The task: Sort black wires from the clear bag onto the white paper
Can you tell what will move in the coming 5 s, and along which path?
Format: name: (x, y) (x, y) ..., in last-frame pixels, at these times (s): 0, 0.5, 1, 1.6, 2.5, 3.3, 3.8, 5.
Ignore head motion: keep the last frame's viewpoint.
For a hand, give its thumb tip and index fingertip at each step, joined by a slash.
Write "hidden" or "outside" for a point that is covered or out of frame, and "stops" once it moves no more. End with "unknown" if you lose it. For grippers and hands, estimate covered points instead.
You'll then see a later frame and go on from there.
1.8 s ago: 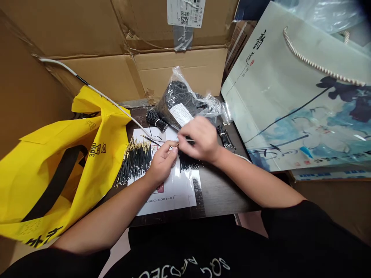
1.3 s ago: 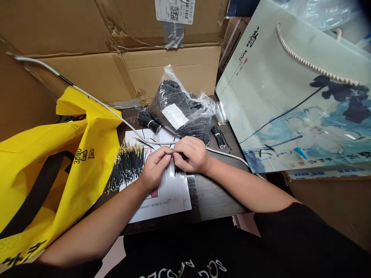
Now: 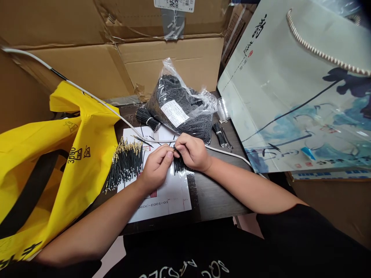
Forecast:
short black wire with gold terminal: (174, 150) (174, 150) (171, 147) (168, 149) (168, 151) (185, 151) hidden hidden
left hand: (173, 153)/(179, 158) (173, 153)/(176, 159) (171, 149)/(174, 159) (166, 148)/(170, 158) (170, 154)/(174, 159) (176, 161)/(179, 159) (186, 169)/(179, 167) (187, 172)/(178, 168)
right hand: (178, 146)/(177, 150) (176, 150)/(175, 151) (173, 147)/(170, 144) (171, 152)/(165, 148) (168, 153)/(166, 153) (188, 151)/(194, 156) (187, 151)/(186, 145) (184, 149)/(184, 145)

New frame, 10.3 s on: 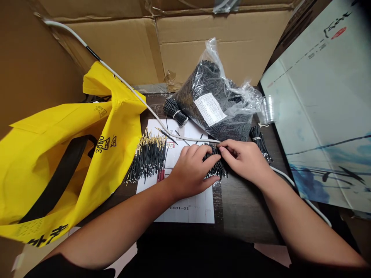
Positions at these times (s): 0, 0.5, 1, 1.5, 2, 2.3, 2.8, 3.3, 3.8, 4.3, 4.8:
left hand: (219, 177)/(218, 159) (218, 176)/(215, 159) (218, 177)/(214, 158) (217, 177)/(214, 158) (217, 176)/(213, 160) (216, 176)/(214, 159) (216, 175)/(213, 160) (216, 175)/(212, 160) (218, 176)/(217, 153) (203, 172)/(201, 175) (208, 188)/(203, 191)
right hand: (222, 149)/(218, 150) (219, 152)/(220, 150) (219, 150)/(217, 149) (220, 149)/(218, 149) (221, 150)/(219, 150) (219, 150)/(218, 150) (219, 151)/(220, 150) (220, 150)/(220, 151) (239, 150)/(235, 146) (223, 161)/(221, 146) (219, 158)/(217, 148)

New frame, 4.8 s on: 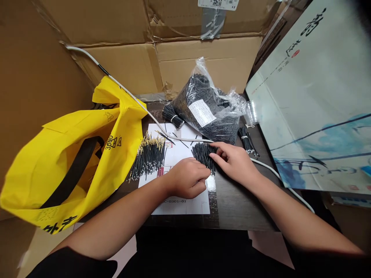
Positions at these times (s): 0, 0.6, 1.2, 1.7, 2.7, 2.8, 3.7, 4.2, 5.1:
short black wire with gold terminal: hidden hidden (170, 146) (195, 145) (198, 147) (198, 146) (197, 147) (197, 147) (203, 150)
small black sleeve: hidden hidden hidden hidden hidden hidden hidden (234, 103) (205, 150)
left hand: (203, 181)/(198, 184) (201, 193)/(195, 193) (199, 184)/(193, 186) (194, 148)/(196, 151) (200, 151)/(199, 155) (199, 151)/(199, 153) (200, 151)/(201, 155) (202, 153)/(203, 155) (205, 156)/(206, 155)
right hand: (212, 155)/(210, 147) (159, 149)/(157, 149) (184, 138)/(184, 144) (198, 146)/(202, 146) (225, 109)/(228, 109) (224, 108)/(226, 107) (222, 102)/(225, 102) (240, 93)/(240, 99) (207, 152)/(207, 152)

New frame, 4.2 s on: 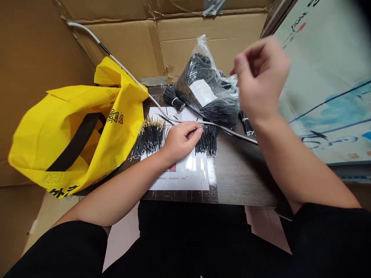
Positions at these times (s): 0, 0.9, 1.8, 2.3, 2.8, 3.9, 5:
small black sleeve: (233, 71) (203, 125) (201, 124) hidden hidden hidden hidden
left hand: (201, 130)/(202, 133) (203, 132)/(205, 133) (200, 127)/(202, 130) (201, 127)/(198, 133) (195, 133)/(187, 145) (209, 168)/(195, 170) (194, 121)/(197, 127)
right hand: (240, 58)/(240, 66) (206, 127)/(205, 127) (207, 128)/(198, 117) (204, 130)/(196, 112) (213, 122)/(207, 114) (152, 126)/(155, 127) (190, 114)/(179, 110)

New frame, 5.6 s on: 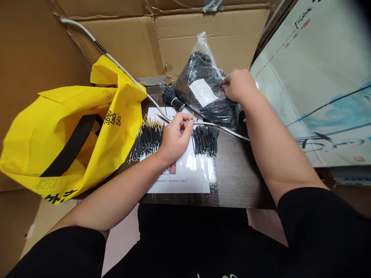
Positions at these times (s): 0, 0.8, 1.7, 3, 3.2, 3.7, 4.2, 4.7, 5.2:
short black wire with gold terminal: (192, 117) (196, 125) (196, 124) (197, 123) (197, 124) (197, 123) (196, 123) (200, 127) (198, 124)
small black sleeve: hidden hidden hidden hidden hidden hidden (228, 64) (202, 127) (202, 127)
left hand: (192, 122)/(192, 124) (196, 131)/(196, 133) (194, 127)/(194, 134) (197, 130)/(197, 134) (197, 130)/(197, 134) (197, 130)/(197, 134) (195, 127)/(197, 129) (200, 130)/(198, 137) (204, 126)/(196, 137)
right hand: (225, 88)/(224, 88) (220, 92)/(221, 92) (219, 90)/(218, 89) (223, 92)/(220, 93) (223, 93)/(220, 93) (226, 93)/(222, 94) (233, 64)/(220, 59) (206, 134)/(192, 122) (206, 134)/(199, 129)

